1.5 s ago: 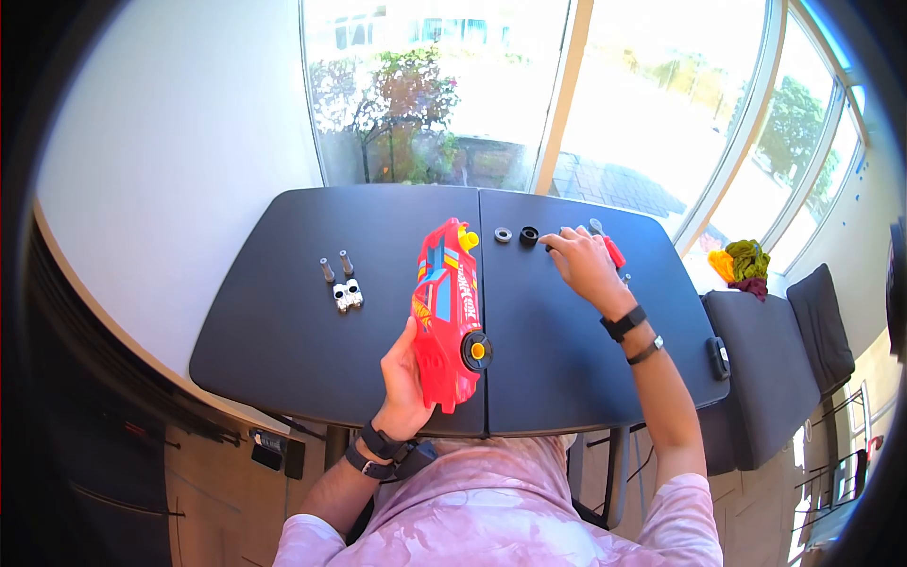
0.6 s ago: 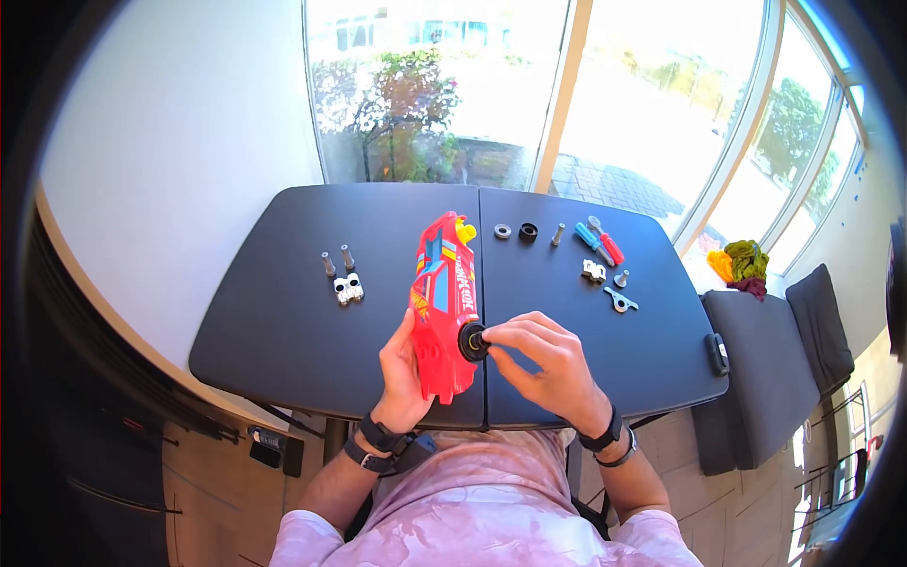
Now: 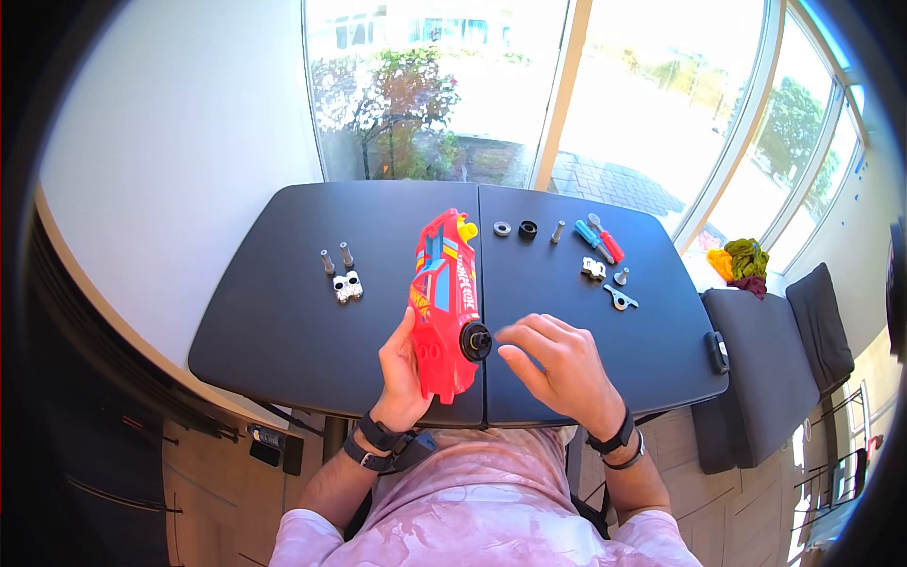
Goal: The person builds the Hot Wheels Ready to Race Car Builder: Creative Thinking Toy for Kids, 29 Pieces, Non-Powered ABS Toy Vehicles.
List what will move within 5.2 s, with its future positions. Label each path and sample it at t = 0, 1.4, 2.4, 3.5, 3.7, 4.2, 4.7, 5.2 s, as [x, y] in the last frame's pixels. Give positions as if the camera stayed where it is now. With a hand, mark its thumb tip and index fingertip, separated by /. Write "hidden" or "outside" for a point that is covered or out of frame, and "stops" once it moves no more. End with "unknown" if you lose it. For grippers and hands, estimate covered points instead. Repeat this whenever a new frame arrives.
small black tire: [527, 230] [527, 230] [529, 230] [470, 226] stops
gray wheel rim ring: [502, 228] [502, 228] [502, 228] [502, 228] [502, 228] [496, 231] [490, 209] [476, 226]
right hand: [500, 353]/[509, 341] [489, 355]/[489, 335] [529, 246]/[532, 236] [469, 228]/[483, 229] [502, 199]/[514, 234] [505, 238]/[493, 225] [496, 221]/[493, 201] [473, 239]/[479, 218]

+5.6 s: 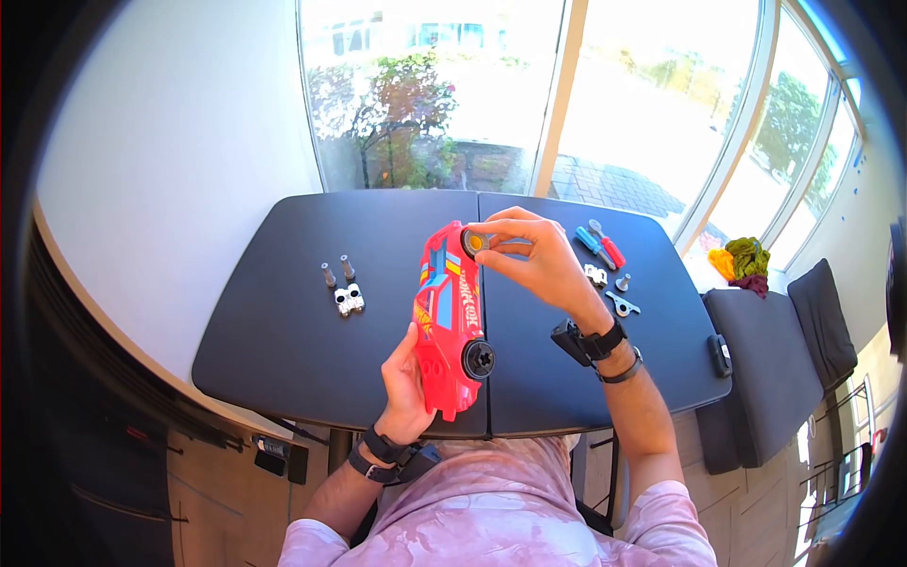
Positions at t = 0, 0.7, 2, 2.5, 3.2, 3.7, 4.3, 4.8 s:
gray plastic screw: hidden hidden [509, 213] [483, 233] [481, 243] [481, 243] [488, 244] [481, 243]
right hand: [480, 258]/[473, 227] [517, 218]/[524, 227] [510, 214]/[515, 199] [490, 238]/[496, 226] [495, 232]/[499, 238] [500, 237]/[500, 233] [492, 251]/[498, 240] [488, 259]/[518, 276]

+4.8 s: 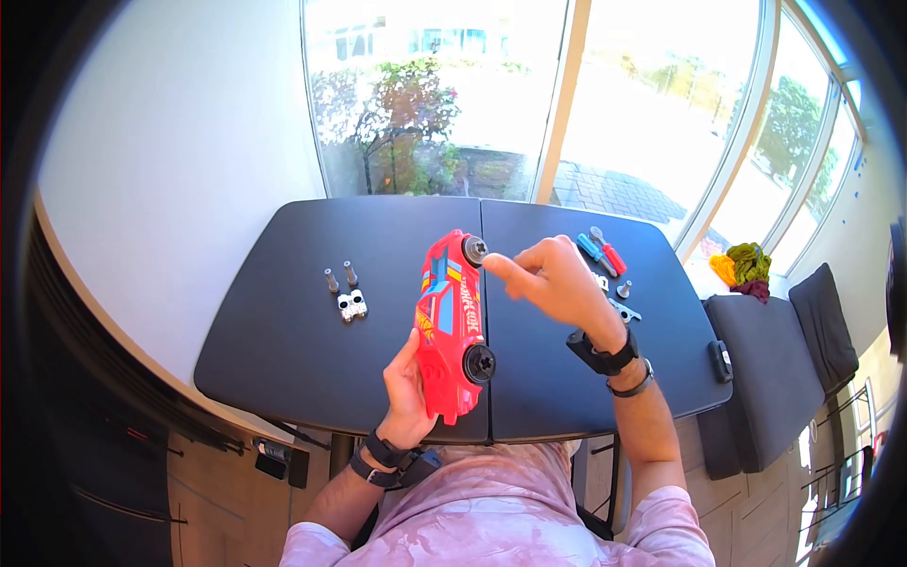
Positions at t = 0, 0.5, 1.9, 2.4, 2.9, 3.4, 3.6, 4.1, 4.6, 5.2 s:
red toy car body: [451, 326] [450, 325] [493, 332] stops
small black tire: [472, 251] [479, 251] [456, 271] hidden hidden hidden hidden hidden hidden hidden
gray plastic screw: [480, 249] [489, 250] [452, 270] hidden hidden hidden hidden hidden hidden hidden
chrome engine piece with two holes: [351, 306] [351, 306] [352, 303] [433, 326] [508, 373] [499, 371] stops
left hand: [411, 329]/[446, 318] [414, 330]/[444, 316] [347, 300]/[341, 293] [418, 327]/[419, 315] [500, 382]/[500, 369] [487, 365]/[482, 344] [418, 300]/[418, 281] [360, 268]/[360, 271] [340, 277]/[355, 273] [335, 278]/[334, 265]
right hand: [487, 265]/[517, 282] [473, 325]/[494, 315] [537, 336]/[516, 322] stops

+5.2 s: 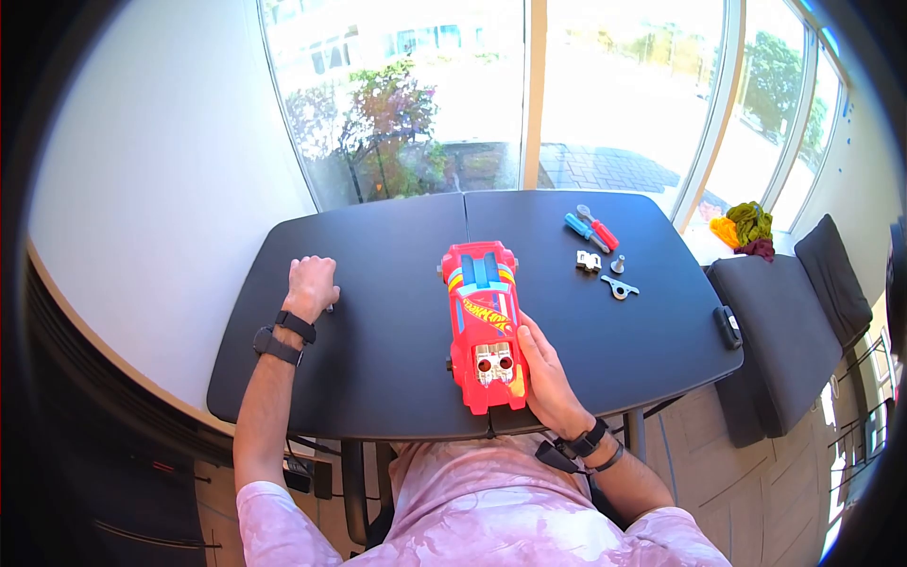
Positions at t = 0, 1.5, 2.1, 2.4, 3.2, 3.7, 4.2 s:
left hand: [330, 291]/[327, 279] [486, 382]/[487, 362] [491, 377]/[496, 337] [492, 383]/[491, 342] [488, 378]/[497, 333] [486, 376]/[477, 355] [488, 381]/[476, 361]

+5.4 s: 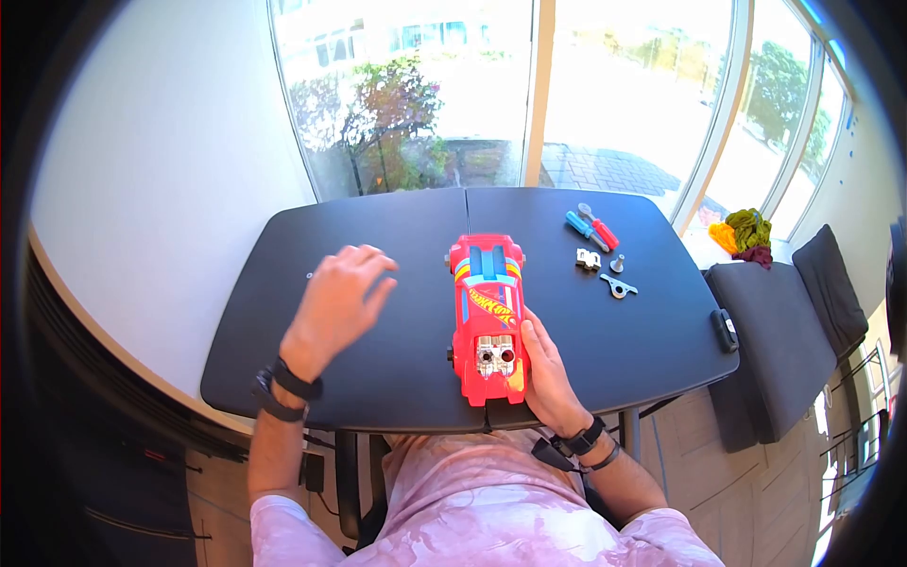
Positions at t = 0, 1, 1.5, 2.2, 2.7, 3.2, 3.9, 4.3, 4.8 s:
gray plastic screw: [310, 278] [403, 300] [514, 365] [511, 361] [507, 359] [512, 359] [505, 361] stops
left hand: [389, 288]/[389, 270] [405, 316]/[400, 296] [514, 374]/[515, 357] [518, 379]/[532, 340] [510, 371]/[520, 339] [513, 371]/[525, 325] [511, 370]/[516, 322] [507, 371]/[514, 323] [502, 364]/[496, 309]

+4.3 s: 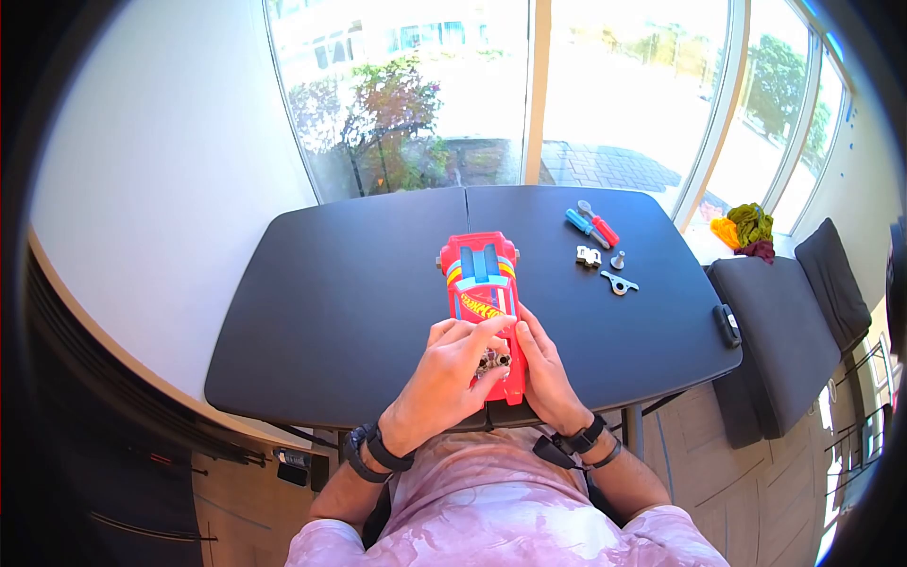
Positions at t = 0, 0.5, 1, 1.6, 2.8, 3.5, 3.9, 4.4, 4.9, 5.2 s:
red toy car body: [482, 313] [481, 315] [466, 317] [459, 320] [458, 325] [459, 326] [461, 326] [443, 308] [470, 284] [456, 302]
chrome engine piece with two holes: [493, 361] [490, 356] [480, 365] [470, 365] [469, 368] [469, 369] [468, 375] [465, 356] hidden hidden
gray plastic screw: hidden [480, 361] [470, 374] [460, 372] [461, 372] [459, 375] [458, 380] [457, 363] hidden hidden
gray plastic screw: [503, 360] [502, 358] [492, 370] [482, 368] [482, 368] [480, 373] [479, 379] [480, 357] hidden hidden
chrome exhaust piece: [588, 257] [588, 257] [588, 257] [588, 257] [449, 276] [449, 272] [454, 275] [429, 255] hidden hidden
left hand: [506, 369]/[512, 321] [501, 361]/[494, 307] [432, 327]/[450, 314] [421, 333]/[442, 316] [423, 330]/[440, 317] [423, 331]/[442, 318] [425, 333]/[444, 319] [413, 326]/[421, 306] [407, 329]/[428, 287] [416, 331]/[451, 318]
right hand: [523, 322]/[508, 302] [523, 321]/[507, 303] [512, 321]/[497, 299] [613, 253]/[613, 251] [479, 281]/[479, 273] [467, 246]/[474, 205] [451, 264]/[460, 256] [475, 317]/[489, 268] [478, 344]/[467, 302] [518, 326]/[462, 333]

